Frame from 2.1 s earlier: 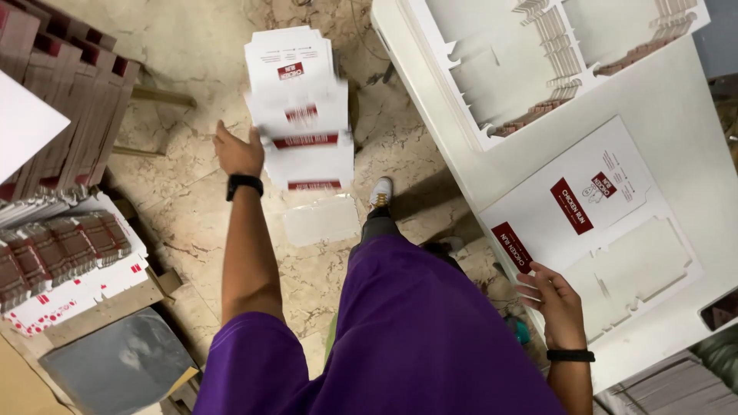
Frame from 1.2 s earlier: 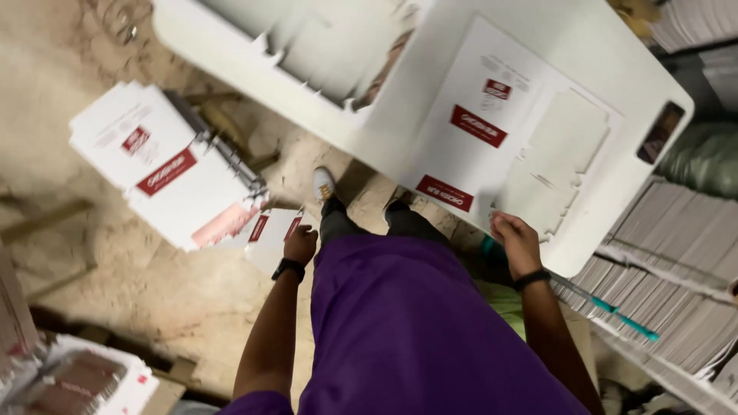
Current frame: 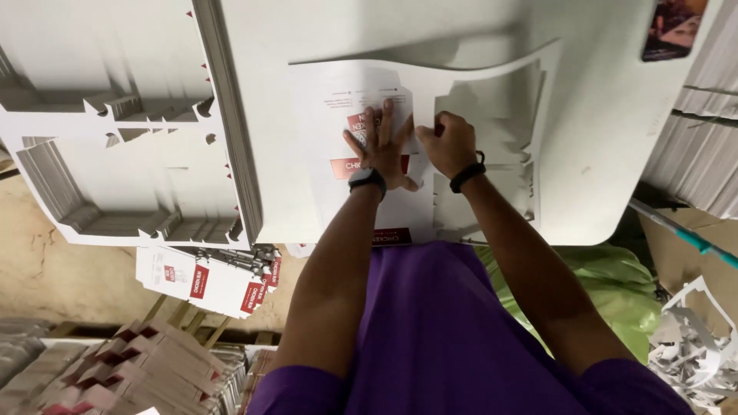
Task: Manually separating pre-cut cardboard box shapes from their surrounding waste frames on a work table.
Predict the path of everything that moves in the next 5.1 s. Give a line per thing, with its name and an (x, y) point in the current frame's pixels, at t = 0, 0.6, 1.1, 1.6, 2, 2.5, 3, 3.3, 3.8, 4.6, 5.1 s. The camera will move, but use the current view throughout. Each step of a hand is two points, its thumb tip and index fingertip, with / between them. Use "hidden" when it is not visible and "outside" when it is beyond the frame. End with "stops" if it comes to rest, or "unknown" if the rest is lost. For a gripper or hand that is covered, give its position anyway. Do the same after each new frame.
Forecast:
stack of white and red Chicken Run box blanks: (369, 164) (367, 156) (367, 162) (361, 180) (361, 180) (364, 186) (365, 174) (362, 174) (368, 179) (372, 174) (363, 186)
bunch of white cardboard waste frames: (429, 159) (432, 132) (431, 163) (410, 183) (417, 179) (421, 177) (418, 170) (411, 170) (419, 169) (412, 183) (416, 185)
left hand: (415, 192)/(411, 116) (417, 186)/(413, 112) (409, 186)/(410, 111) (336, 122)/(293, 99) (315, 128)/(302, 119) (317, 140)/(304, 144) (313, 131)/(295, 137) (301, 140)/(309, 128) (295, 156)/(317, 157) (297, 252)/(306, 278) (277, 215)/(271, 209)
right hand: (421, 129)/(435, 137) (425, 95)/(414, 136) (430, 160)/(412, 197) (402, 163)/(396, 175) (423, 121)/(443, 115) (319, 156)/(326, 171) (313, 122)/(322, 157) (313, 126)/(322, 157) (323, 189)/(344, 209) (338, 194)/(355, 196) (327, 189)/(341, 209)

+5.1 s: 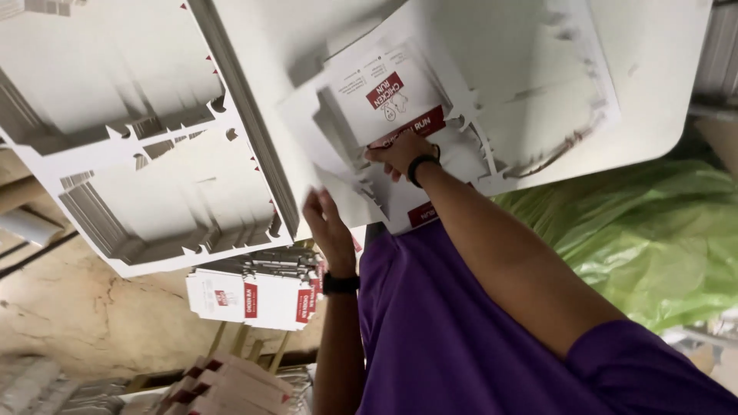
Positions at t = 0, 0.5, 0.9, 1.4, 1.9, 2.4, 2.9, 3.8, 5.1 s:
bunch of white cardboard waste frames: (466, 115) (456, 97) (459, 95) (465, 89) (472, 110) (473, 99) stops
left hand: (323, 192)/(315, 190) (397, 214)/(389, 222) (428, 203)/(432, 207) (425, 201)/(425, 199) (438, 214)/(444, 221) (414, 213)/(413, 219) (412, 217)/(414, 223) (394, 214)/(392, 228) (399, 217)/(395, 225)
right hand: (367, 154)/(387, 172) (419, 166)/(421, 163) (431, 202)/(443, 200) (417, 223)/(440, 210) (419, 224)/(440, 215) (400, 232)/(429, 222) (396, 223)/(426, 218) (385, 224)/(417, 222) (420, 217)/(423, 214)

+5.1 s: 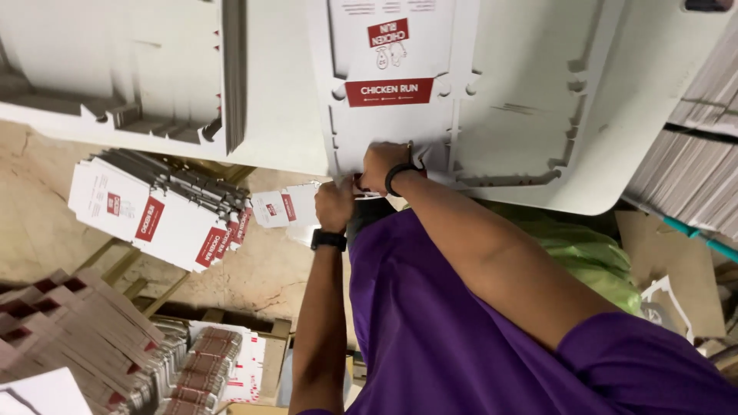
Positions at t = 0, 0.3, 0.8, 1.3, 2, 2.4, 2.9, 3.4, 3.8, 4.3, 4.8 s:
bunch of white cardboard waste frames: (459, 90) (462, 77) (461, 101) (452, 97) (441, 100) (440, 104) (443, 107) (443, 107) (433, 104) (443, 105) (456, 109)
left hand: (349, 182)/(342, 191) (397, 192)/(384, 211) (354, 185)/(332, 197) (418, 189)/(450, 137) (412, 192)/(439, 134) (406, 189)/(436, 133) (401, 185)/(434, 133) (411, 190)/(435, 133) (409, 185)/(432, 132) (416, 185)/(439, 131) (415, 194)/(435, 135)
right hand: (371, 185)/(376, 184) (356, 174)/(372, 170) (461, 164)/(464, 165) (447, 191)/(444, 202) (437, 191)/(405, 192) (443, 192)/(407, 199) (437, 188)/(402, 198) (443, 186)/(409, 201) (429, 186)/(403, 195) (425, 174)/(409, 202) (444, 190)/(426, 208)

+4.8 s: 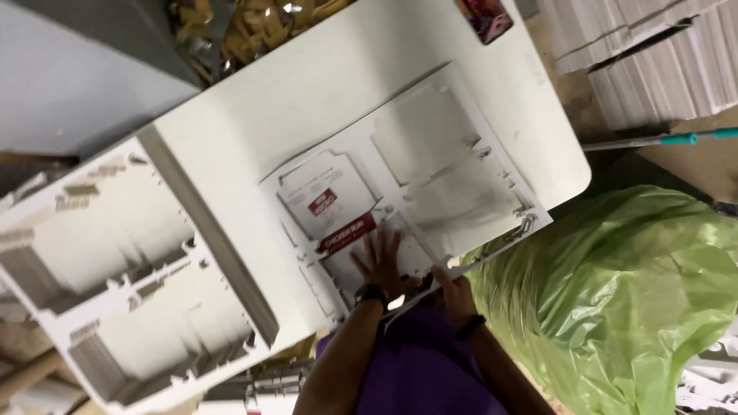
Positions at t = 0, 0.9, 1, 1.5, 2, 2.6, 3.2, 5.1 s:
bunch of white cardboard waste frames: (398, 205) (396, 206) (396, 203) (399, 193) (401, 193) (404, 189) (419, 187) (221, 293)
left hand: (418, 282)/(398, 231) (323, 269)/(308, 243) (325, 268)/(309, 244) (319, 267)/(313, 242) (324, 269)/(318, 241) (327, 266)/(319, 242) (387, 295)/(391, 248) outside/(132, 408)
right hand: (432, 266)/(435, 286) (466, 240)/(479, 246) (487, 196)/(492, 192) (498, 152)/(481, 133) (500, 148)/(485, 132) (496, 148)/(480, 131) (495, 156)/(484, 137) unknown

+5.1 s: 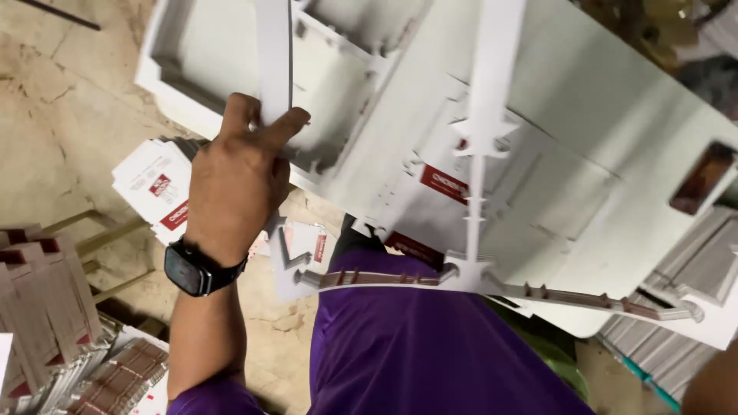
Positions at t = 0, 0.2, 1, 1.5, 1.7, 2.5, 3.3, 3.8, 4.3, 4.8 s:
bunch of white cardboard waste frames: (483, 136) (398, 54) outside outside outside (304, 4) outside stops
thin white cardboard waste frame: (507, 205) (507, 205) (507, 205) (507, 205) (507, 205) (507, 205) (507, 205) (466, 174) (489, 197) (481, 198)
left hand: (262, 154)/(299, 110) (152, 146)/(170, 84) (143, 130)/(122, 87) (198, 120)/(168, 84) (208, 124)/(183, 91) (260, 130)/(231, 108) (262, 123)/(199, 86) (358, 194)/(338, 182) (394, 223)/(391, 223) (398, 228)/(398, 227)

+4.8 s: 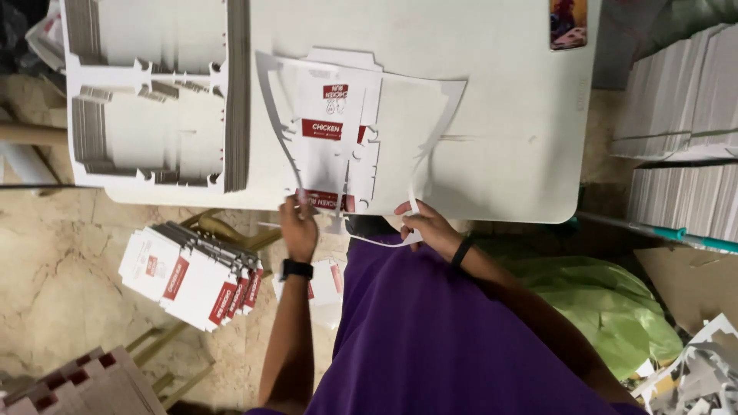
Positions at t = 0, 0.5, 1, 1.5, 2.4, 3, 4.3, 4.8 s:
stack of white and red Chicken Run box blanks: (332, 131) (332, 131) (332, 131) (332, 131) (333, 135) (345, 138) (29, 350) (151, 309)
thin white cardboard waste frame: (354, 138) (377, 134) (487, 166) outside hidden hidden hidden hidden
left hand: (306, 200)/(306, 200) (360, 215)/(356, 220) (480, 257)/(484, 244) (490, 233)/(503, 212) (337, 192)/(338, 198) (333, 199)/(295, 195) outside (334, 363)/(351, 363)
right hand: (405, 219)/(396, 212) (404, 206)/(403, 207) (468, 184)/(451, 164) outside unknown

